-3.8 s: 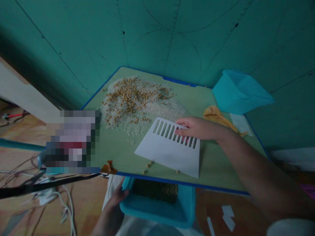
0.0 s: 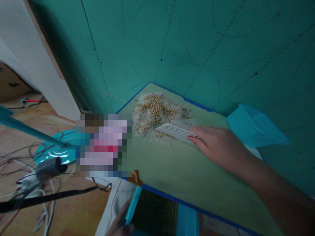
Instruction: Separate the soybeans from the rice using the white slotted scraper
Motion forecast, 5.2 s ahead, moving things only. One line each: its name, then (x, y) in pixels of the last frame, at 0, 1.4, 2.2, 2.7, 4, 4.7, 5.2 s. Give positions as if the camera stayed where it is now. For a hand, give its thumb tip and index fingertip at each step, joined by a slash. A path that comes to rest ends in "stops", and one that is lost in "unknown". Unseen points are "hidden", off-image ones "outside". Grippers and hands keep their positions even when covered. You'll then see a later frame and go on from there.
white slotted scraper: (176, 133) (187, 144) (188, 170) (187, 176) (182, 200) (177, 171) (173, 190)
blue plastic tub of beans: (161, 214) (161, 217) (160, 217) (160, 220) (157, 220) (155, 218) (154, 216)
left hand: (130, 221)/(128, 205) (129, 219)/(132, 199) (130, 220)/(131, 203) (129, 217)/(131, 200) (124, 214)/(130, 195) (124, 212)/(126, 195) (122, 212)/(128, 192)
right hand: (191, 138)/(188, 135) (200, 145)/(197, 144) (205, 171)/(199, 172) (208, 178)/(202, 181) (216, 205)/(216, 220) (203, 177)/(198, 185) (209, 194)/(205, 210)

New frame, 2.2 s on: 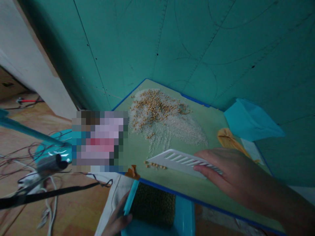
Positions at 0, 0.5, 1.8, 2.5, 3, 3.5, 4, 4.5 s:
white slotted scraper: (183, 163) (182, 169) (177, 191) (172, 164) (168, 182) (172, 182) (170, 185) (174, 169)
left hand: (129, 213)/(130, 197) (128, 210)/(130, 194) (123, 208)/(129, 190) (122, 206)/(125, 190) (120, 206)/(126, 187) stops
right hand: (200, 163)/(194, 165) (202, 170)/(196, 173) (209, 195)/(209, 209) (197, 169)/(193, 177) (202, 185)/(198, 199) (202, 187)/(200, 199) (202, 192)/(200, 202) (186, 164)/(187, 165)

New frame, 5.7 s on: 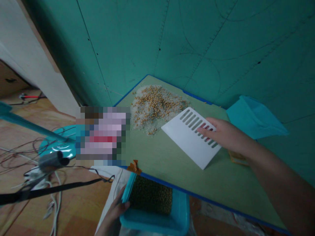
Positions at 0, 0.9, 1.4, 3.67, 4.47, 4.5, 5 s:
white slotted scraper: (193, 137) (174, 127) (165, 134) (175, 179) outside outside outside
blue plastic tub of beans: (155, 205) (155, 204) (154, 203) (155, 199) (161, 214) (162, 214) (167, 229)
left hand: (125, 198)/(130, 183) (126, 196)/(131, 181) (125, 197)/(131, 182) (123, 200)/(125, 193) (126, 213)/(129, 214) (125, 213)/(128, 215) (134, 226)/(141, 232)
right hand: (199, 130)/(198, 131) (192, 133)/(193, 133) (181, 137)/(181, 136) (195, 185)/(189, 180) outside/(209, 230) outside/(209, 230) outside/(210, 225)

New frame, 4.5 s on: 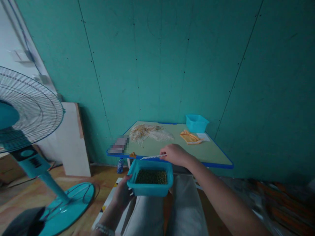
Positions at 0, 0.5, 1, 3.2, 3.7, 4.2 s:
white slotted scraper: (153, 157) (153, 157) (154, 157) (143, 145) (150, 150) (153, 136)
blue plastic tub of beans: (151, 178) (152, 178) (152, 180) hidden (154, 189) (154, 185)
right hand: (160, 158)/(161, 157) (161, 157)/(161, 156) (162, 158)/(162, 156) (151, 141)/(145, 144) (161, 145)/(154, 149) (157, 135)/(157, 138)

